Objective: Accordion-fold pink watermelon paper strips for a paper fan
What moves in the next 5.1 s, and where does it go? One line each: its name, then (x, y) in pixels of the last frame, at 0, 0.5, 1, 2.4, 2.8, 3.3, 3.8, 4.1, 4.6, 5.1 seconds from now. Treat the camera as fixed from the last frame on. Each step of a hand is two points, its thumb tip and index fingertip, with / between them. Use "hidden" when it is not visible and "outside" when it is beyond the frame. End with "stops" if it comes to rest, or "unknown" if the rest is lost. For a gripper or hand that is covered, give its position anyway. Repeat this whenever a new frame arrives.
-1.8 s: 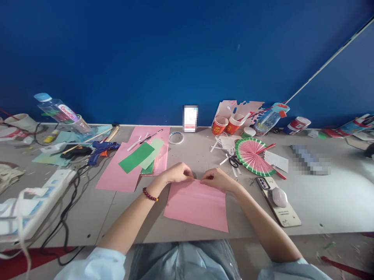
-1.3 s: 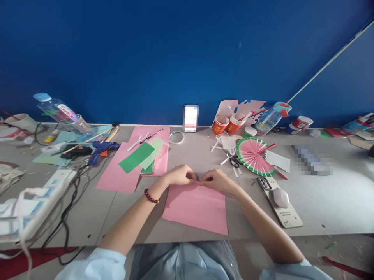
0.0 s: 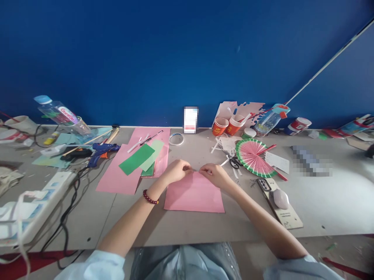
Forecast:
pink watermelon paper sheet with green edges: (195, 191) (192, 182) (190, 181) (193, 173) (193, 174) (195, 179) (198, 167) (199, 166) (196, 167) (195, 167)
left hand: (191, 172)/(193, 175) (187, 165)/(189, 168) (186, 164)/(186, 166) (175, 159)/(178, 159) (178, 164)/(182, 162) (190, 166)/(187, 168) (188, 159)/(190, 157) (194, 165)/(192, 157) stops
right hand: (202, 172)/(199, 175) (196, 162)/(194, 166) (201, 159)/(201, 161) (210, 154)/(210, 156) (209, 154)/(209, 157) (208, 153)/(206, 153) (213, 151)/(210, 152) (209, 153)/(203, 152) (197, 162)/(193, 155) (196, 163)/(193, 155)

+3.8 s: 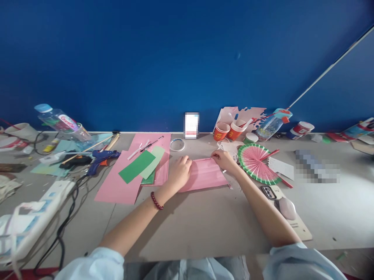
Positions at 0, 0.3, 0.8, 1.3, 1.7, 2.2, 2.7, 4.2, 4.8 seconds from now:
left hand: (189, 166)/(191, 163) (195, 172)/(194, 163) stops
right hand: (215, 157)/(211, 158) (211, 159)/(205, 157) (198, 168)/(194, 161) (198, 169)/(194, 161) (199, 170)/(194, 161) (201, 169)/(202, 160) (202, 169)/(203, 159) (206, 167)/(204, 159) (207, 167)/(206, 158)

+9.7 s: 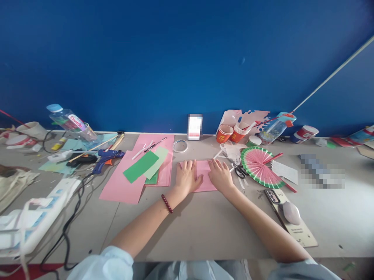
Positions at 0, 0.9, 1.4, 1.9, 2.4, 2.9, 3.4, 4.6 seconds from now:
left hand: (201, 175)/(196, 161) (196, 171)/(193, 162) (186, 167)/(190, 168) (188, 166)/(190, 166) (182, 167)/(185, 165) (180, 166)/(182, 165) (179, 165)/(182, 163) (180, 170)/(183, 167)
right hand: (212, 171)/(209, 161) (213, 168)/(209, 161) (212, 165)/(211, 164) (215, 163)/(215, 164) (219, 161)/(215, 161) stops

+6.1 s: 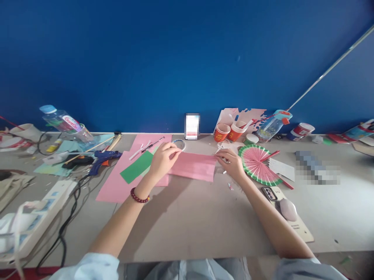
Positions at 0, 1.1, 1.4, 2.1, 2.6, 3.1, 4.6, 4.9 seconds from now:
pink watermelon paper sheet with green edges: (192, 166) (192, 170) (192, 169) (194, 167) (185, 163) (202, 181) (209, 185) (210, 186)
left hand: (179, 152)/(182, 154) (209, 182)/(212, 183) (210, 179)/(212, 182) (210, 176)/(213, 177) (208, 176)/(209, 175) (204, 159)/(207, 158) (203, 161)/(206, 161) (204, 162)/(206, 163)
right hand: (217, 157)/(214, 157) (217, 182)/(213, 181) (219, 178)/(216, 178) (219, 177)/(217, 177) (212, 172)/(213, 172) (208, 160)/(207, 155) (210, 161)/(206, 162) (209, 162)/(206, 161)

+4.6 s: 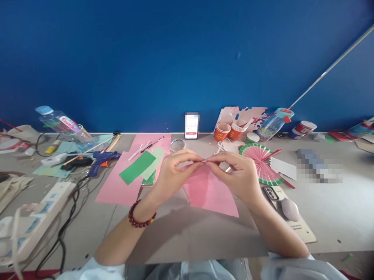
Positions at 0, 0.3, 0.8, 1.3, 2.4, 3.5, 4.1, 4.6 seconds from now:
pink watermelon paper sheet with green edges: (209, 187) (210, 188) (211, 193) (211, 192) (210, 193) (203, 189) (202, 189) (198, 189)
right hand: (210, 163)/(206, 163) (208, 163)/(205, 162) (211, 164)/(209, 166) (210, 164)/(208, 164) (208, 164)/(209, 162) (211, 157)/(211, 156) (206, 159)/(206, 161) (207, 160)/(207, 161)

